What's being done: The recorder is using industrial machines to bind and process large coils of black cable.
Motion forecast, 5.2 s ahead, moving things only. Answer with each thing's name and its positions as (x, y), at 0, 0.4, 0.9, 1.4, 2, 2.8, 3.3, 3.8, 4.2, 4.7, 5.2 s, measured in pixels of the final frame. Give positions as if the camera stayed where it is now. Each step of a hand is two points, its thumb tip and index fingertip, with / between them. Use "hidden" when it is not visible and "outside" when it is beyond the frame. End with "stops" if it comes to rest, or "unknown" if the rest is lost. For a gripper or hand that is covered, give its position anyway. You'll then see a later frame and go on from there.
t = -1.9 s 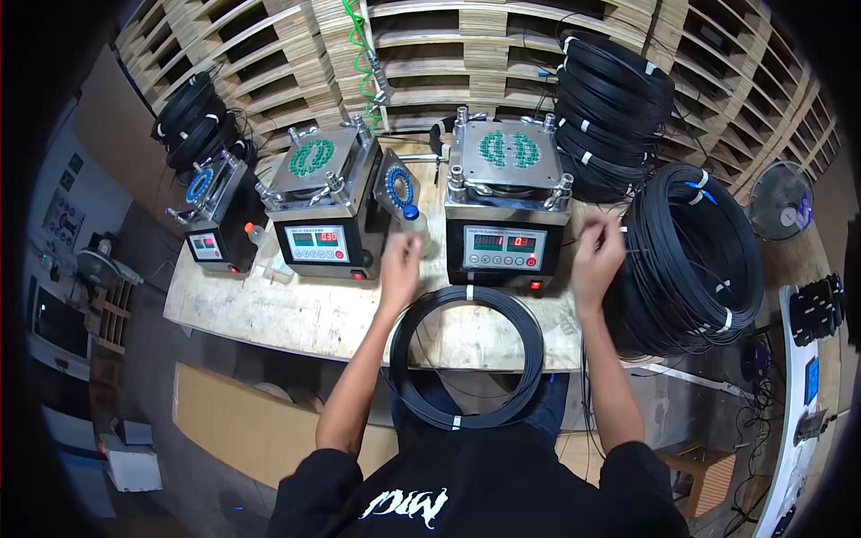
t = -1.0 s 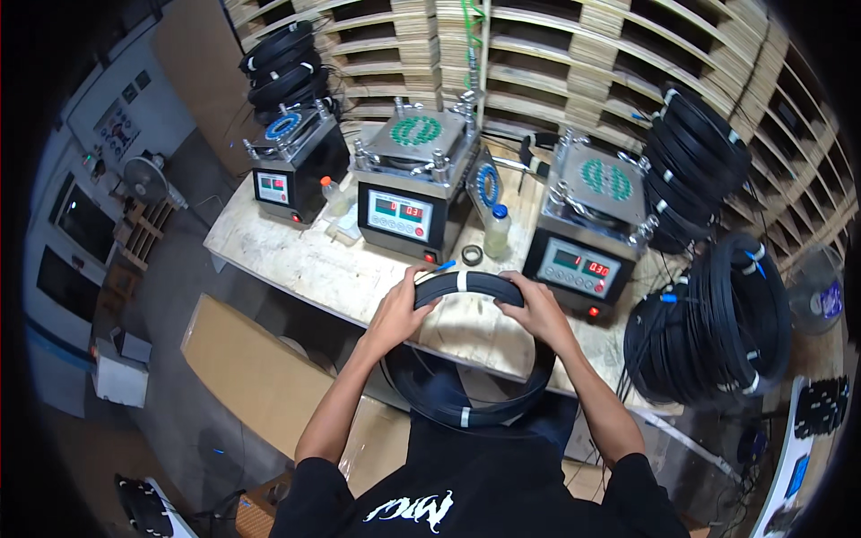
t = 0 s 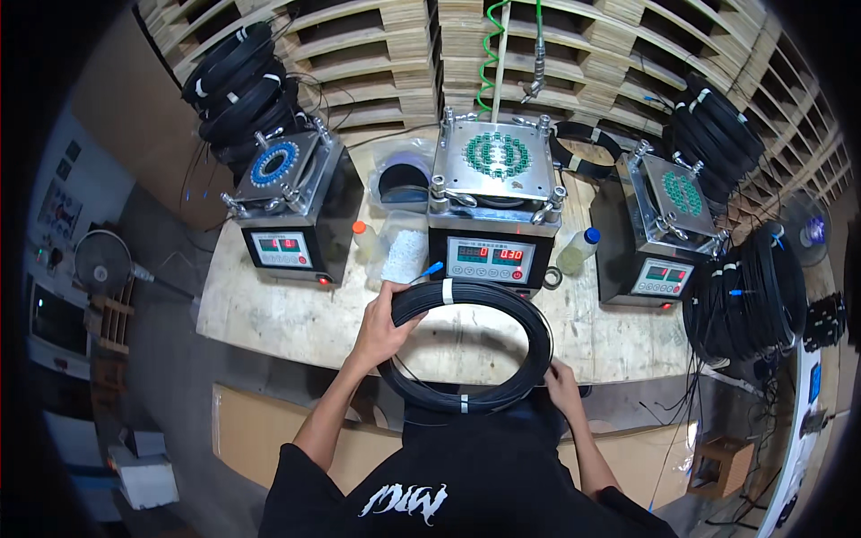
black cable coil with white tape and blue connectors: (465, 346) (483, 336) (497, 260) (491, 219) stops
left hand: (423, 314)/(406, 291) (441, 298)/(414, 265) (485, 186)/(441, 143) (465, 122)/(450, 130) (441, 140)/(443, 144) (457, 116)/(454, 111) (472, 129)/(473, 121) (473, 123)/(471, 117) (477, 128)/(478, 119) (478, 127)/(477, 116) (482, 126)/(490, 124)
right hand: (543, 366)/(538, 360) (603, 279)/(589, 269) (620, 203)/(609, 205) (611, 185)/(603, 190) (601, 182)/(593, 182) (545, 136)/(532, 122) (527, 133)/(524, 132) (509, 131)/(510, 130) (505, 135)/(504, 134) (516, 142)/(519, 136) (515, 143)/(514, 135)

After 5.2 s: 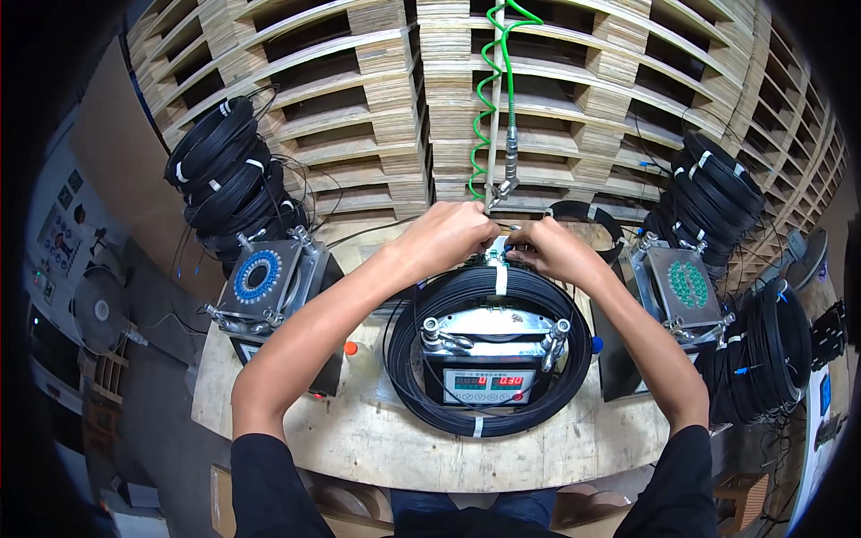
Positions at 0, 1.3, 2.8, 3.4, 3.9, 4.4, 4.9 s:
left hand: (475, 243)/(483, 240) (478, 248)/(481, 239) (427, 193)/(464, 215) (431, 193)/(470, 215) (429, 194)/(466, 215) (432, 194)/(469, 215) (443, 205)/(447, 197)
right hand: (511, 256)/(509, 245) (516, 254)/(510, 250) (549, 197)/(541, 201) (557, 212)/(543, 218) (553, 211)/(541, 220) stops

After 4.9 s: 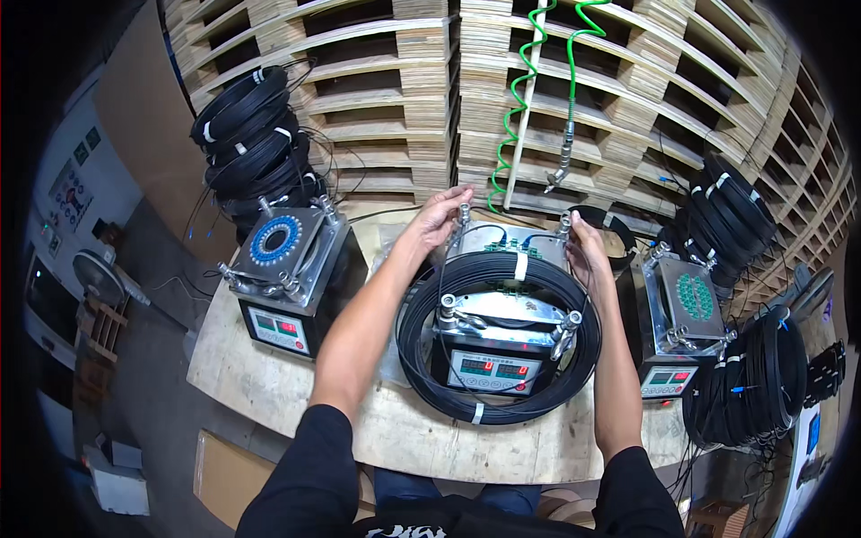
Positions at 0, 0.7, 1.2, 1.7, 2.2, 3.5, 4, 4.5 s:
left hand: (468, 193)/(472, 185) (448, 196)/(452, 192) (450, 197)/(452, 199) (480, 318)/(419, 263) (445, 330)/(426, 277) (428, 319)/(425, 318) (427, 316)/(424, 317) (423, 314)/(424, 316)
right hand: (574, 212)/(565, 223) (576, 212)/(568, 225) (576, 210)/(568, 224) (621, 298)/(622, 290) (551, 350)/(565, 339) (567, 345)/(576, 345) (587, 324)/(591, 343) (586, 337)/(595, 333)

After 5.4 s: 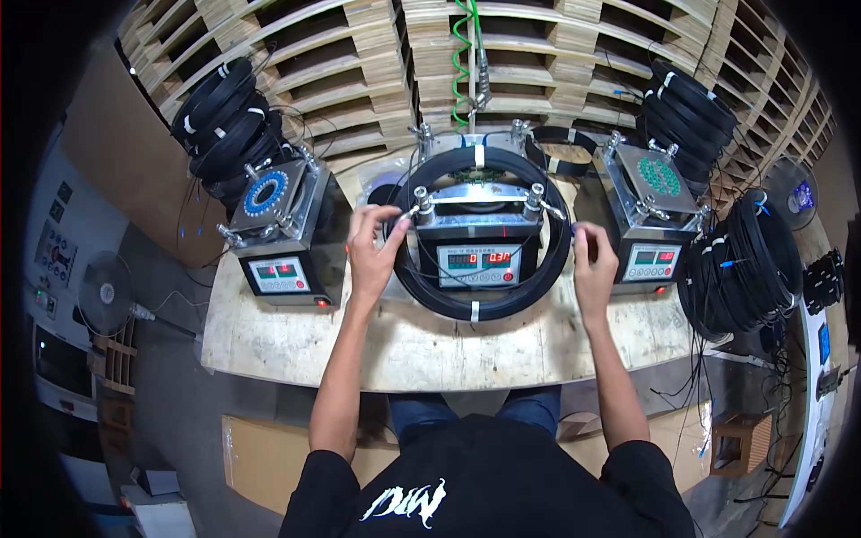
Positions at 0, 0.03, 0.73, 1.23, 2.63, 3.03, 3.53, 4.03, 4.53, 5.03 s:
left hand: (406, 227)/(396, 218) (404, 228)/(390, 213) (392, 246)/(398, 233) (391, 247)/(397, 233) (406, 131)/(412, 141) (407, 134)/(412, 137) (411, 136)/(411, 130) (389, 157)/(392, 156) (403, 141)/(413, 152) (403, 131)/(418, 139)
right hand: (569, 235)/(568, 237) (570, 250)/(568, 249) (485, 316)/(500, 281) (500, 330)/(497, 302) (535, 127)/(528, 133) (527, 124)/(521, 137) (536, 131)/(531, 132) (559, 141)/(541, 140) (547, 124)/(529, 129) (535, 131)/(525, 135)

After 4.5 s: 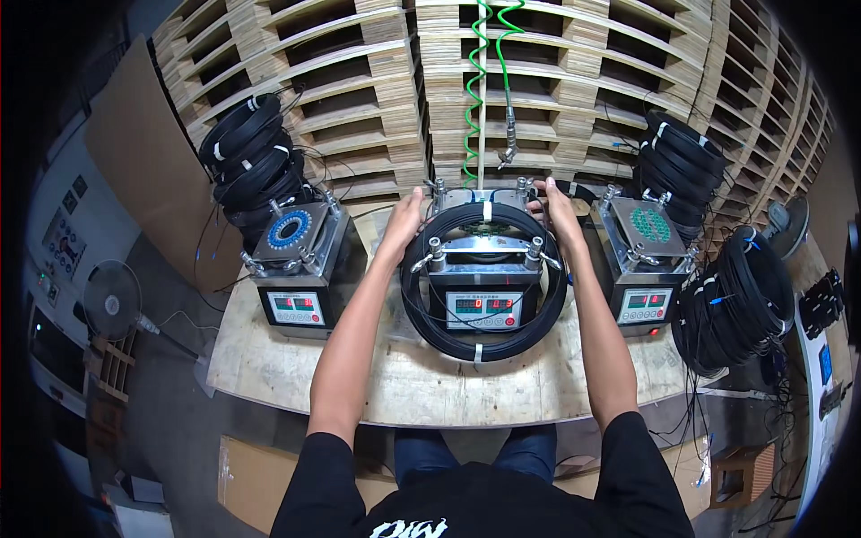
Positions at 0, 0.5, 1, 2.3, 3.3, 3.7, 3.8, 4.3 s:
left hand: (421, 191)/(428, 201) (421, 182)/(433, 190) (445, 207)/(430, 186) (413, 178)/(424, 184) stops
right hand: (549, 179)/(533, 184) (538, 186)/(529, 190) (511, 207)/(523, 181) (556, 176)/(535, 180) (562, 176)/(550, 175) stops

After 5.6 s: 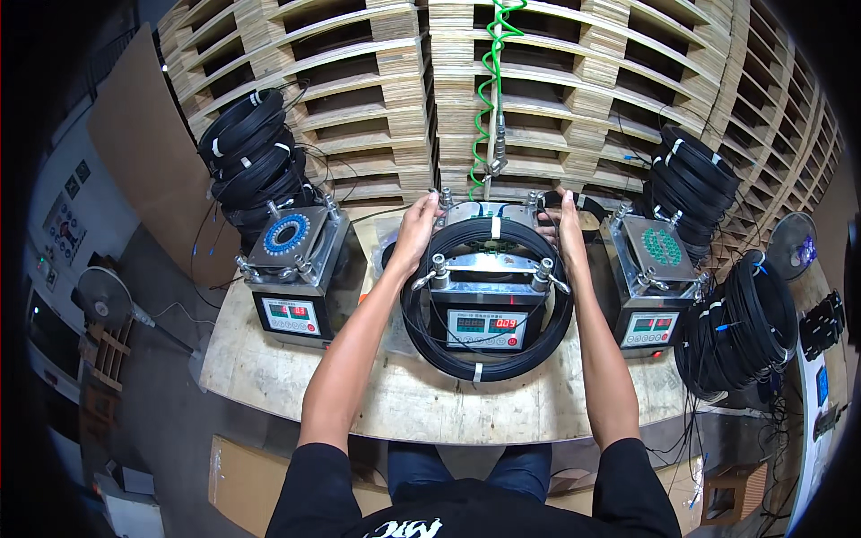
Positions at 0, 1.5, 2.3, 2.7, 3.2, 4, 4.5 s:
left hand: (433, 196)/(442, 199) (423, 190)/(436, 197) (414, 185)/(429, 192) (406, 176)/(416, 186) (404, 176)/(436, 192) (414, 184)/(438, 197) (423, 177)/(424, 192)
right hand: (571, 192)/(560, 189) (566, 190)/(548, 190) (571, 189)/(551, 189) (580, 189)/(552, 187) (567, 183)/(541, 187) (562, 182)/(532, 188) (573, 185)/(552, 187)

